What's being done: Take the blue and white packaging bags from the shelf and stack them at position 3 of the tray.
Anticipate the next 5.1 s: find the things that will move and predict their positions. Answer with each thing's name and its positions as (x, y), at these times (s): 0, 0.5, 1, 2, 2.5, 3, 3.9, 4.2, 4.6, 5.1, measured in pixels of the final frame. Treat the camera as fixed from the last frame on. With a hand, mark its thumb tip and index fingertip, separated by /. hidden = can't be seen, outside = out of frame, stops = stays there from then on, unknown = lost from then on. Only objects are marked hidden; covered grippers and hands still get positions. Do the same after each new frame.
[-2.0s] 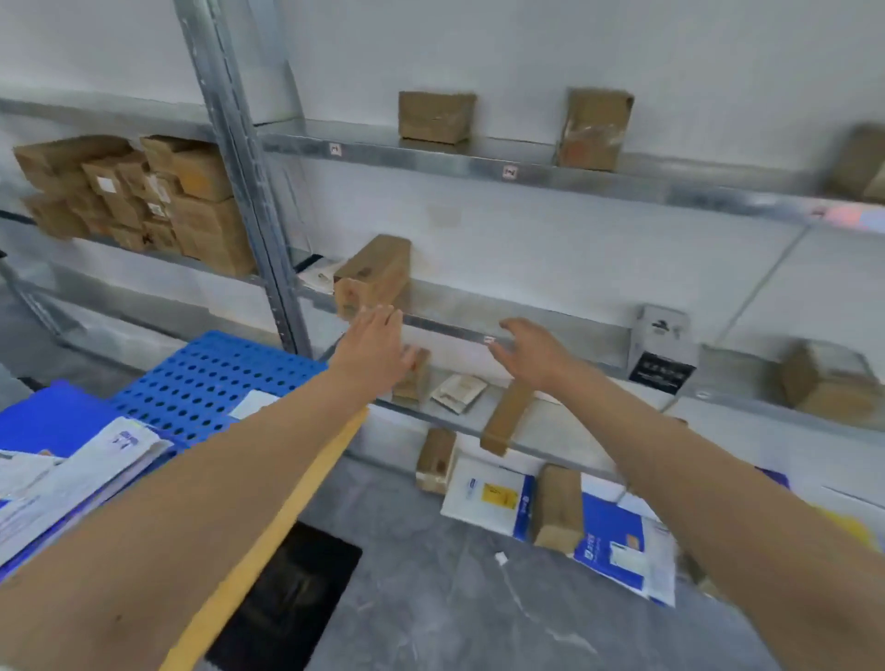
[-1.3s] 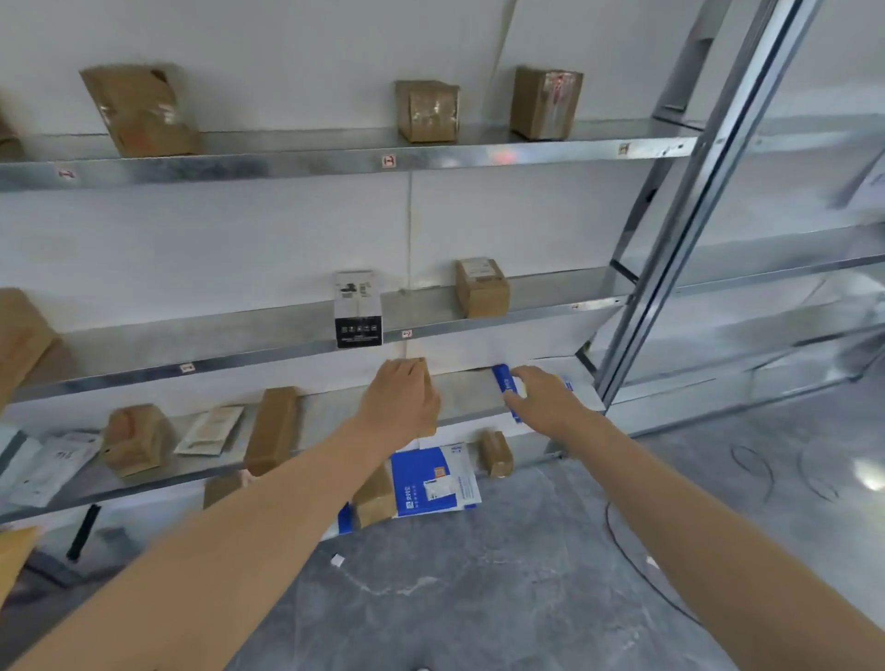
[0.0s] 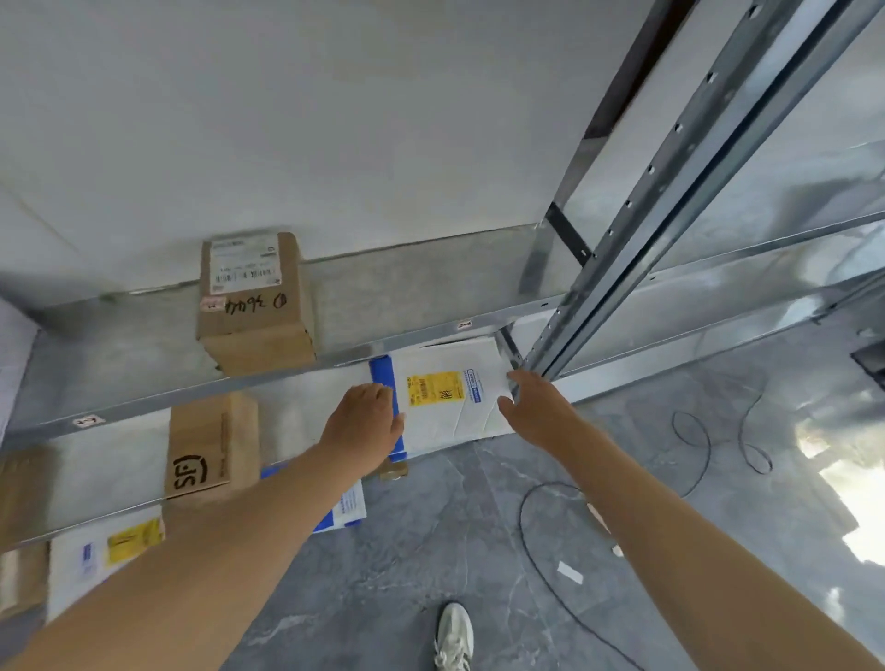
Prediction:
stack of white mailers with blue stripe and yellow label: (442, 396) (442, 396) (446, 393) (422, 486) outside hidden hidden hidden hidden hidden
left hand: (403, 404)/(388, 401) (421, 417)/(406, 410) (396, 408)/(376, 412) (341, 494)/(333, 498) outside unknown
right hand: (502, 394)/(510, 369) (493, 400)/(500, 385) (470, 396)/(501, 374) (470, 448)/(483, 442) outside/(384, 668) unknown

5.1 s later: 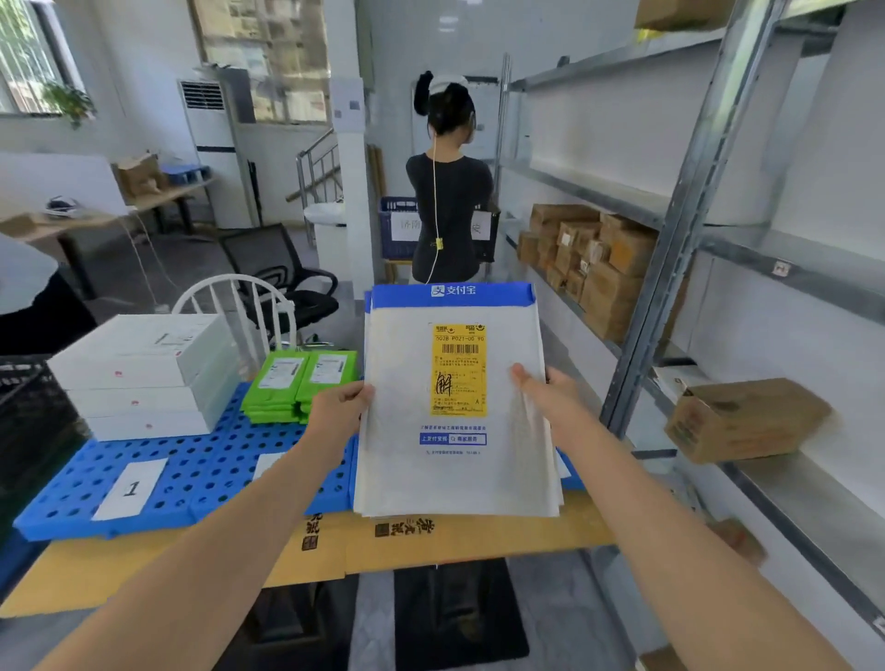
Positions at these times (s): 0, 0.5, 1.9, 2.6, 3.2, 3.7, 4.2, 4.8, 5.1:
stack of white mailers with blue stripe and yellow label: (458, 400) (448, 335) (418, 375) (407, 375) stops
left hand: (372, 389)/(370, 386) (388, 334)/(393, 330) (388, 353)/(386, 347) (551, 344)/(553, 321) outside unknown
right hand: (512, 364)/(514, 368) (484, 309)/(483, 313) (454, 358)/(455, 355) (591, 360)/(611, 350) outside unknown

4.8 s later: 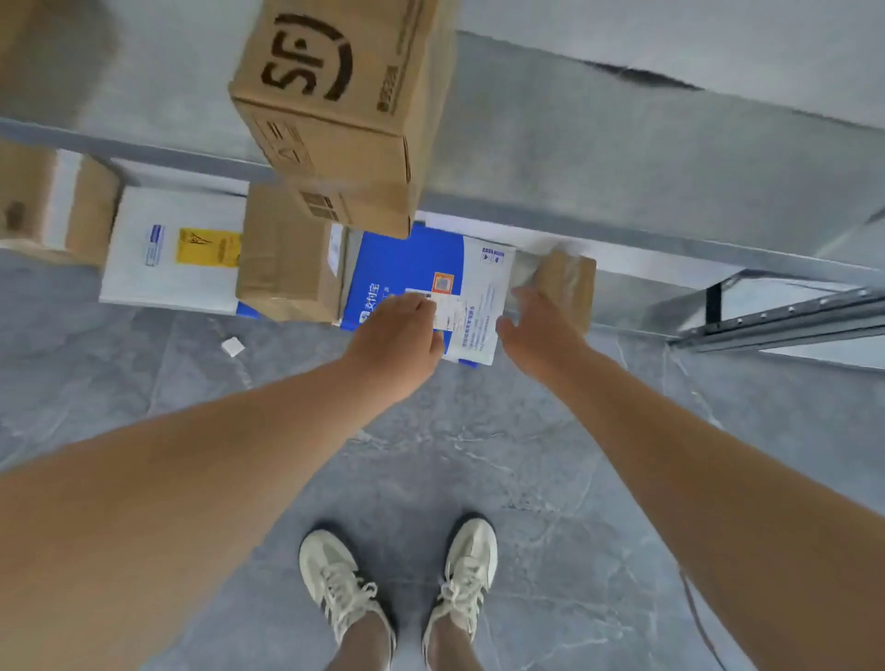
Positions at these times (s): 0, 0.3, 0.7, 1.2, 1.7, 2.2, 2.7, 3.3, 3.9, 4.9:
blue mailer bundle with white label and orange QR code: (429, 291) (429, 291) (425, 296) (415, 317) (432, 364) (296, 509) hidden hidden hidden hidden
left hand: (434, 329)/(423, 312) (428, 321)/(418, 314) (410, 327)/(401, 340) (381, 344)/(385, 354) (350, 397)/(358, 390) (143, 557)/(146, 551) unknown
right hand: (502, 314)/(511, 289) (464, 307)/(471, 289) (446, 266)/(460, 247) (437, 288)/(460, 276) (473, 348)/(489, 341) (370, 489)/(394, 475) unknown

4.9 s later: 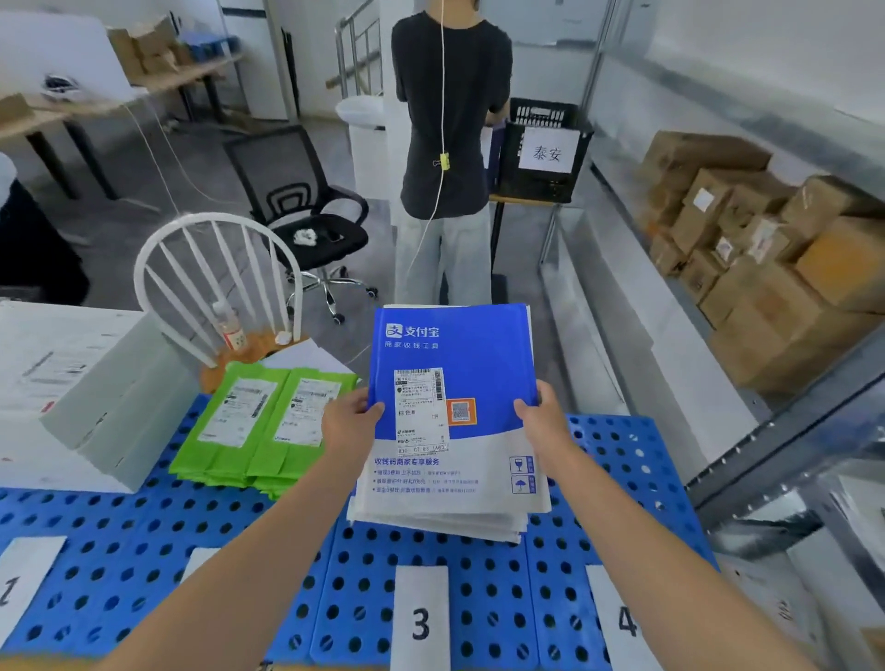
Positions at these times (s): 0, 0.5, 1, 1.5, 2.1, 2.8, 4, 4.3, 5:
blue mailer bundle with white label and orange QR code: (454, 411) (458, 440) (440, 417) stops
left hand: (379, 405)/(381, 396) (390, 423)/(387, 411) (520, 445)/(526, 411) outside outside outside outside outside outside
right hand: (519, 401)/(523, 381) (512, 430)/(512, 409) (590, 458)/(604, 421) outside outside outside outside outside outside

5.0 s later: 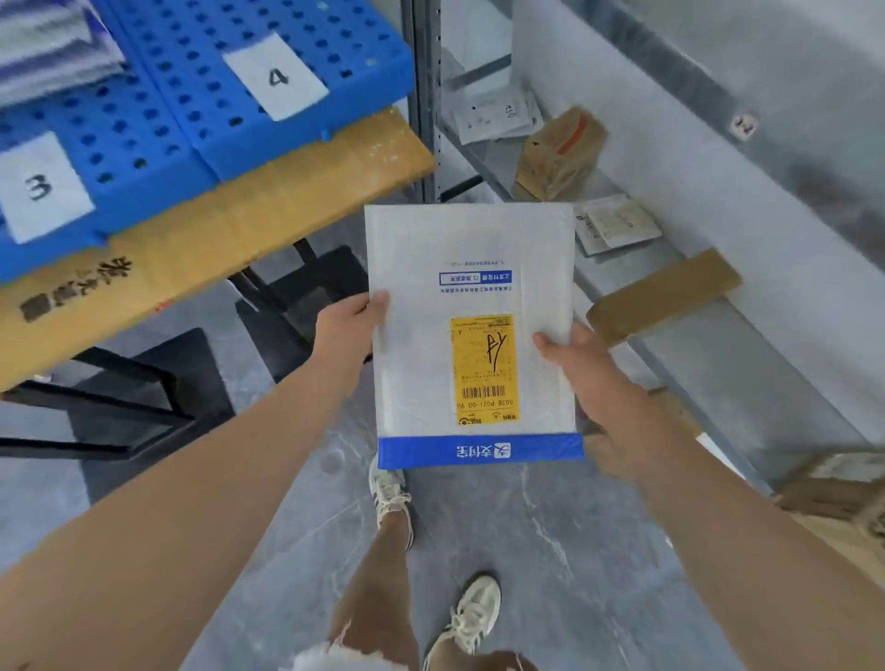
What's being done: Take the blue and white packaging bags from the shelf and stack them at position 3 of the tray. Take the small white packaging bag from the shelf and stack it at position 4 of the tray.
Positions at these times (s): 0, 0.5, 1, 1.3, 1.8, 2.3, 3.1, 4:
single white mailer with blue stripe and yellow label: (474, 333) (281, 159) outside outside outside outside outside outside
left hand: (387, 293)/(390, 313) (69, 208)/(125, 225) outside outside outside outside outside outside
right hand: (531, 335)/(534, 327) (499, 135)/(538, 107) outside outside outside outside outside outside

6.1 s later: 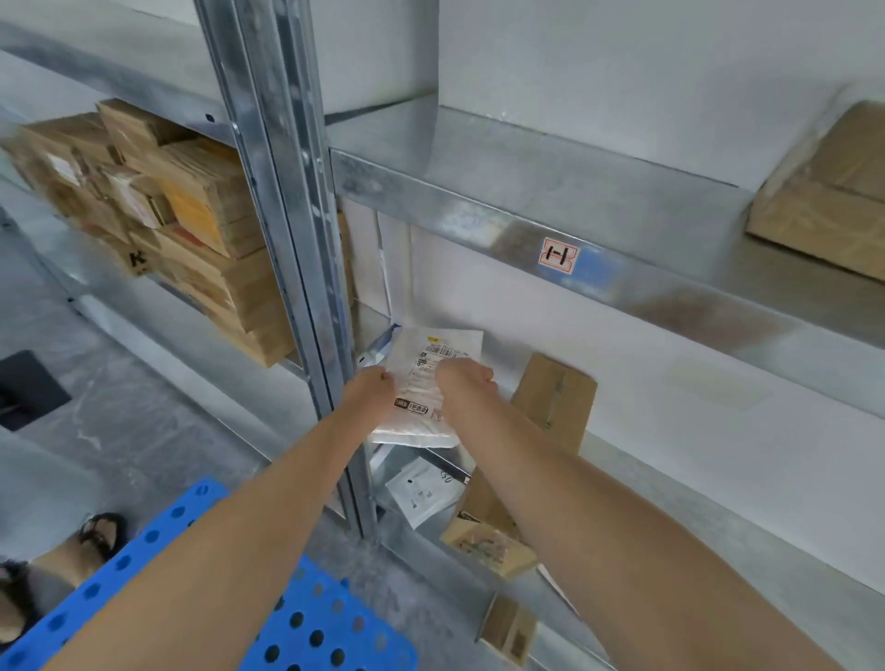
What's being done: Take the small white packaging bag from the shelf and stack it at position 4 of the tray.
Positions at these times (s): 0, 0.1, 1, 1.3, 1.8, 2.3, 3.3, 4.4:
small white packaging bag: (426, 386) (420, 388) outside outside (110, 649) (117, 669) hidden hidden
left hand: (372, 379)/(388, 387) (366, 386)/(383, 403) outside outside outside outside outside unknown

